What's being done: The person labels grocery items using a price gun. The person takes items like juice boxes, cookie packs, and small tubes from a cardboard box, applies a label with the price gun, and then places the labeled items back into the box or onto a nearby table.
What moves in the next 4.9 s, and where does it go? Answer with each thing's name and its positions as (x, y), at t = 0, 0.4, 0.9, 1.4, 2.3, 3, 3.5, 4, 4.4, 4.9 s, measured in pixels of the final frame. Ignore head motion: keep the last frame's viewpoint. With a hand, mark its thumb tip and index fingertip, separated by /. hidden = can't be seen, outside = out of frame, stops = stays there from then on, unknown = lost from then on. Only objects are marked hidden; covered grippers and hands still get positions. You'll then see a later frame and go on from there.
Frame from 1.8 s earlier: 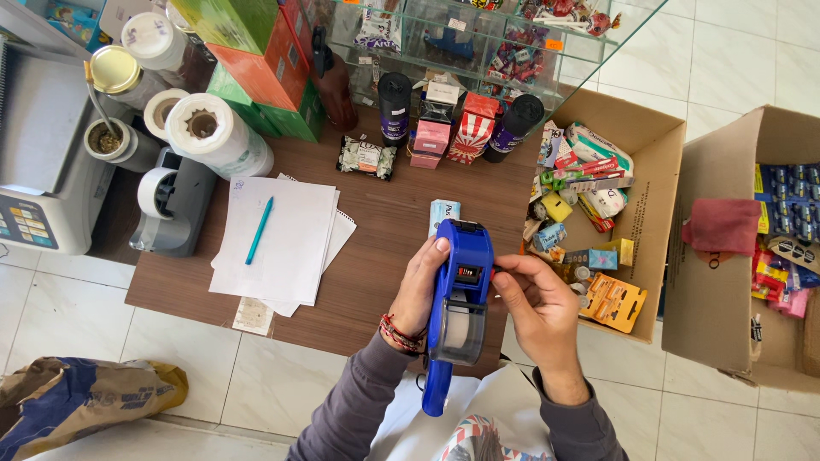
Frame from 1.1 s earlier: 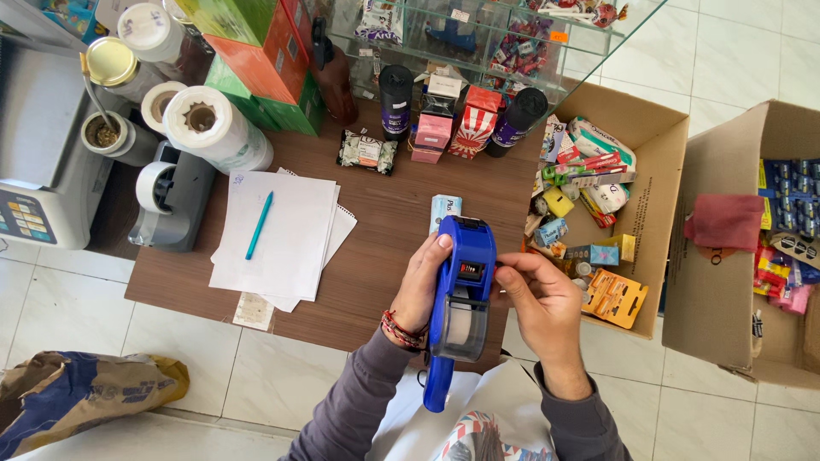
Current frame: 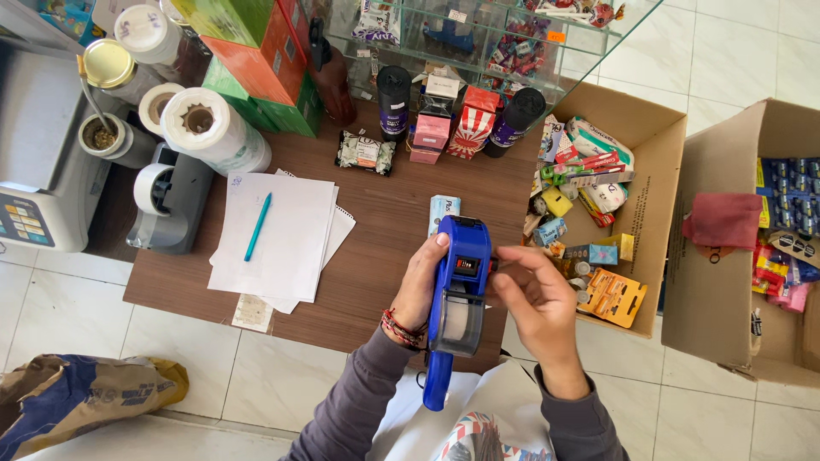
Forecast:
blue price gun: (459, 296) (461, 298) (461, 301) (461, 293) (462, 267) (461, 263) (462, 267) (505, 278) (530, 289) (528, 290)
left hand: (453, 238)/(470, 246) (452, 239)/(470, 239) (459, 244)/(476, 251) (453, 236)/(465, 243) (453, 211)/(464, 218) (454, 208)/(466, 216) (449, 212)/(459, 220) (479, 237)/(481, 236) (469, 244)/(446, 232) (457, 242)/(432, 218)
right hand: (500, 277)/(503, 253) (498, 273)/(499, 256) (496, 277)/(502, 261) (500, 264)/(496, 250) (498, 239)/(500, 223) (493, 239)/(497, 224) (494, 250)/(495, 239) (483, 339)/(487, 287) (512, 329)/(510, 301) (515, 329)/(507, 303)

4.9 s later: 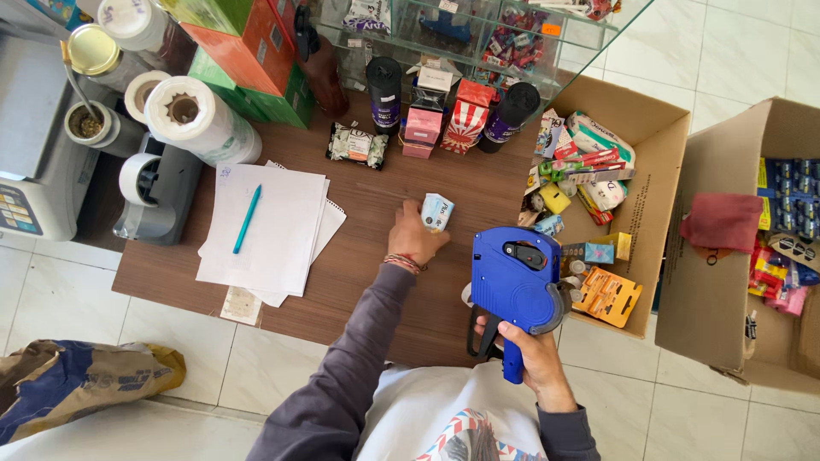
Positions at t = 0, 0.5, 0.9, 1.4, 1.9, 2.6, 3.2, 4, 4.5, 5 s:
blue price gun: (515, 286) (501, 283) (498, 280) (491, 289) (498, 288) (517, 289) (621, 334) (625, 313) (635, 321) (639, 311)
pale blue and cream soap bar: (437, 213) (422, 226) (425, 228) (420, 228) (411, 221) (409, 184) (414, 167) stops
left hand: (446, 236)/(421, 210) (421, 209)/(432, 192) (426, 210)/(434, 190) (416, 207)/(433, 190) (417, 215)/(409, 211) (413, 178)/(392, 192) (525, 234)/(507, 242) (537, 243)/(528, 227) (568, 230)/(543, 220) (583, 241)/(573, 211)
right hand: (500, 324)/(494, 298) (482, 325)/(471, 310) (454, 328)/(462, 305) (474, 334)/(468, 319) (479, 329)/(471, 317) (496, 330)/(487, 315) (586, 363)/(572, 347) (604, 326)/(589, 322) (613, 337)/(598, 329) (600, 338)/(584, 323)

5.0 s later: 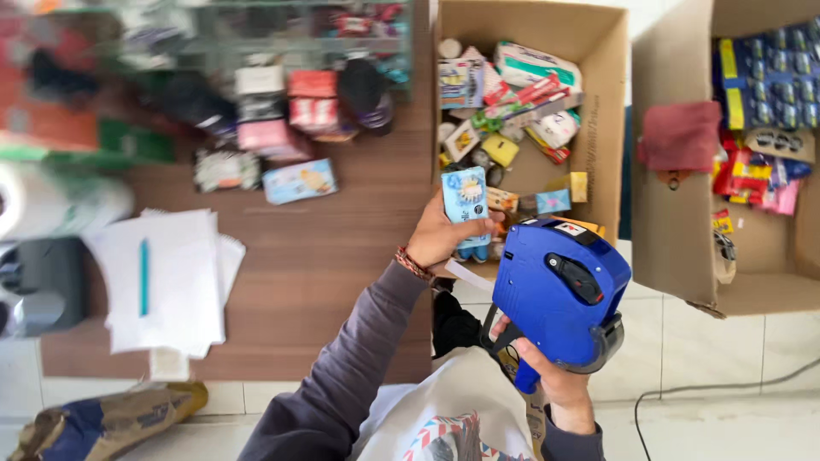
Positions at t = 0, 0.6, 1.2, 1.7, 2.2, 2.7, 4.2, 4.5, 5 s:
blue price gun: (560, 297) (427, 295) (401, 299) (426, 299) (433, 300) (433, 299) (587, 286) stops
blue Plusbelle soap bar: (466, 205) (338, 246) (321, 247) (325, 243) (320, 215) (296, 182) (284, 173) stops
cream and orange Plusbelle soap bar: (502, 200) (502, 200) (502, 200) (502, 200) (502, 200) (502, 200) (502, 200) (494, 207) (511, 179)
left hand: (493, 225)/(483, 189) (304, 227)/(344, 198) (294, 227)/(325, 203) (316, 239)/(321, 227) (313, 221)/(308, 218) (288, 190)/(272, 204) (489, 207)/(496, 199) (480, 212)/(492, 196) (512, 193)/(501, 173)
right hand: (518, 338)/(506, 320) (394, 346)/(395, 337) (383, 350)/(383, 344) (405, 350)/(400, 336) (410, 347)/(405, 335) (409, 348)/(406, 335) (555, 306)/(545, 304) stops

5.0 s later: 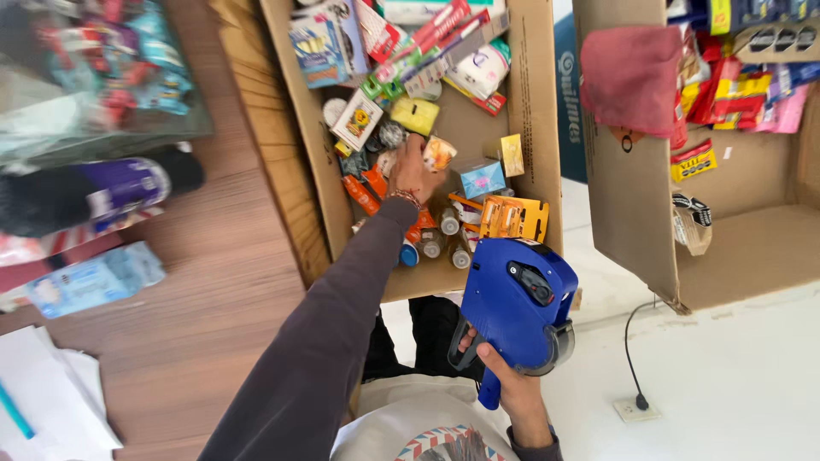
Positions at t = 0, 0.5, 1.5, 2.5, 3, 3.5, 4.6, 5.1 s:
blue price gun: (518, 309) (445, 365) (169, 433) (254, 412) (308, 393) (324, 385) (454, 379) (508, 318)
cream and orange Plusbelle soap bar: (438, 155) (344, 233) (42, 378) (65, 396) (156, 342) (79, 324) (54, 319) (54, 319)
left hand: (443, 171)/(424, 151) (348, 254)/(331, 213) (18, 403)/(23, 364) (41, 410)/(28, 364) (152, 348)/(133, 313) (77, 327)/(65, 326) (353, 325)/(346, 326) (405, 201)/(400, 204)
right hand: (479, 343)/(473, 330) (398, 414)/(396, 393) outside/(176, 443) outside/(259, 435) (300, 438)/(301, 416) (315, 430)/(316, 407) (411, 412)/(413, 399) (466, 352)/(467, 343)

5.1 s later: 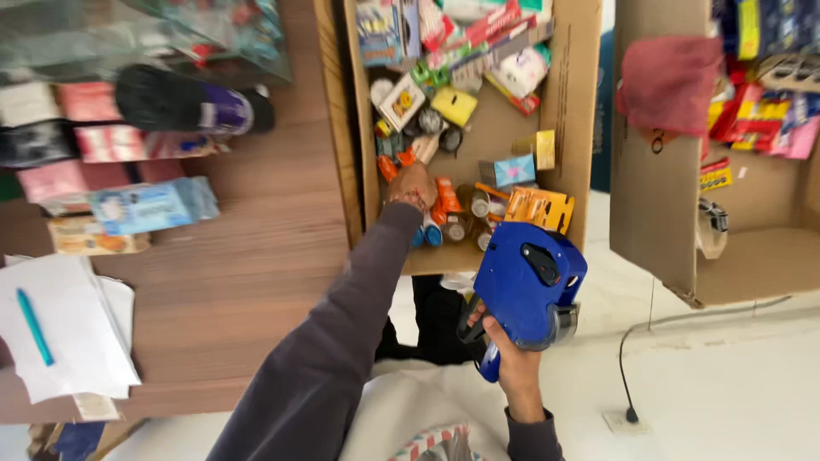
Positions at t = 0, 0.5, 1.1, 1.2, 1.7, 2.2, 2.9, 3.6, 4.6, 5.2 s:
blue price gun: (528, 288) (535, 265) (540, 270) (539, 272) (454, 320) (335, 365) (272, 348) (322, 345) (372, 342) (323, 320)
cream and orange Plusbelle soap bar: (424, 149) (429, 137) (451, 140) (454, 139) (350, 220) (186, 309) (156, 305) (195, 281) (259, 209) (251, 190)
left hand: (431, 180)/(425, 184) (432, 160)/(420, 138) (451, 146)/(441, 147) (446, 149)/(445, 153) (326, 218)/(335, 230) (185, 313)/(186, 268) (142, 316)/(144, 269) (199, 281)/(196, 258) (287, 213)/(279, 219) (254, 277)/(286, 260)
right hand: (485, 316)/(485, 309) (497, 294)/(494, 290) (500, 298)/(496, 294) (497, 302)/(493, 295) (410, 362)/(406, 349) (312, 417)/(310, 393) (253, 400)/(261, 376) (303, 395)/(310, 371) (345, 385)/(348, 377) (306, 394)/(307, 374)

